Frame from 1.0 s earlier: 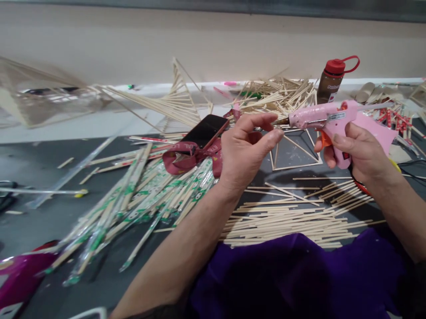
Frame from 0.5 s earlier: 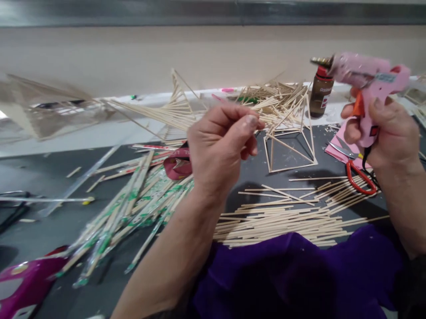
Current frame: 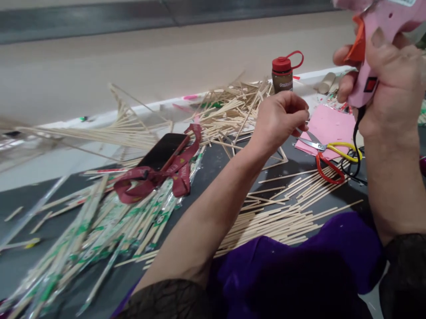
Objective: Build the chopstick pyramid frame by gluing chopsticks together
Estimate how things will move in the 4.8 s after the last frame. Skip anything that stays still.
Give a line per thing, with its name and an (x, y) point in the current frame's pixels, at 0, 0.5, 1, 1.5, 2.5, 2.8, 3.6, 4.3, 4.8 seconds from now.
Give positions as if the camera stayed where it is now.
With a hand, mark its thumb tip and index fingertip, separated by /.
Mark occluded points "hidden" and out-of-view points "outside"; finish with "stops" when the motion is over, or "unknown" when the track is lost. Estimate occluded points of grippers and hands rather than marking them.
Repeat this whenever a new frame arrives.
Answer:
pink hot glue gun: (381, 22) (369, 29) (366, 28) (366, 31) (285, 80) (260, 108) (247, 125) stops
left hand: (305, 117)/(307, 112) (308, 111)/(308, 118) (317, 113)/(314, 118) unknown
right hand: (370, 25)/(361, 31) (353, 36)/(358, 45) (348, 43)/(346, 46) (342, 42)/(350, 48) (294, 105)/(295, 106) (275, 132)/(279, 134) (260, 139)/(269, 141) (255, 141)/(269, 145) (256, 141)/(268, 142)

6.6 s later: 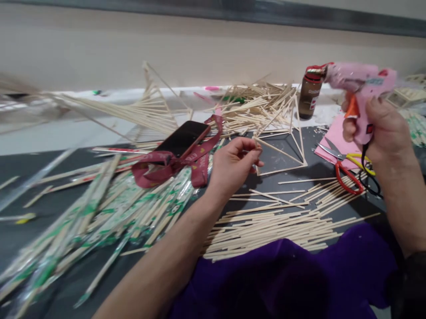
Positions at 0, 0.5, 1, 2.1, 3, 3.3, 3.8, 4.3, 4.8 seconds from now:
pink hot glue gun: (363, 84) (375, 135) (360, 142) stops
right hand: (363, 97)/(353, 100) (369, 139)/(373, 141) (359, 141)/(361, 144) (274, 144)/(271, 149) stops

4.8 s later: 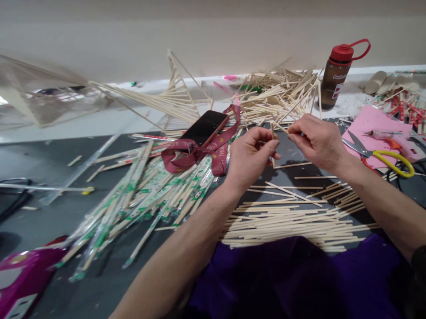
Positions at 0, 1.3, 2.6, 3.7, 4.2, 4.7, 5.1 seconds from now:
left hand: (279, 143)/(274, 143) (280, 142)/(271, 139) (270, 125)/(271, 122) stops

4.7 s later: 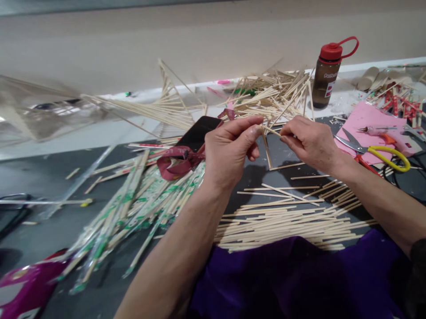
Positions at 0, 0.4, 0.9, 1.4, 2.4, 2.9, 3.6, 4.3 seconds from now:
left hand: (262, 127)/(262, 119) (263, 127)/(263, 122) (264, 126)/(259, 114) (264, 125)/(259, 127) (269, 137)/(264, 135) (270, 138)/(266, 138) stops
right hand: (280, 136)/(280, 139) (280, 136)/(281, 140) (281, 136)/(280, 139) (281, 136)/(281, 140) (281, 136)/(281, 140) (282, 136)/(282, 140) (283, 136)/(283, 140) (296, 121)/(293, 131)

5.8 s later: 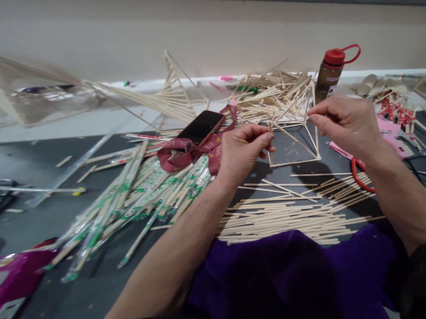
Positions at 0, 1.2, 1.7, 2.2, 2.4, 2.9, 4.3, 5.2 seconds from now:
pink hot glue gun: (389, 135) (383, 139) (415, 99) (403, 96) (425, 79) (352, 128) hidden (322, 135)
right hand: (312, 116)/(307, 126) (384, 148)/(390, 150) outside/(411, 119) (405, 129)/(398, 119) (410, 115)/(401, 115) (340, 154)/(327, 152) unknown

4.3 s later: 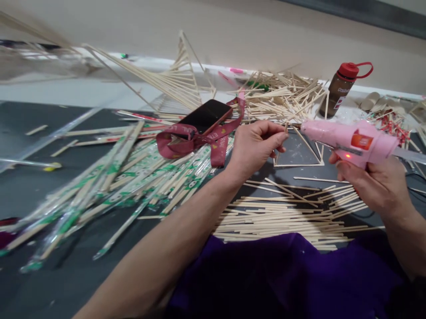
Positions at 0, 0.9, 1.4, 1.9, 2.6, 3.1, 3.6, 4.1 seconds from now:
pink hot glue gun: hidden (344, 142) (343, 142) (350, 133) (349, 128) (348, 136) (401, 106) (409, 117)

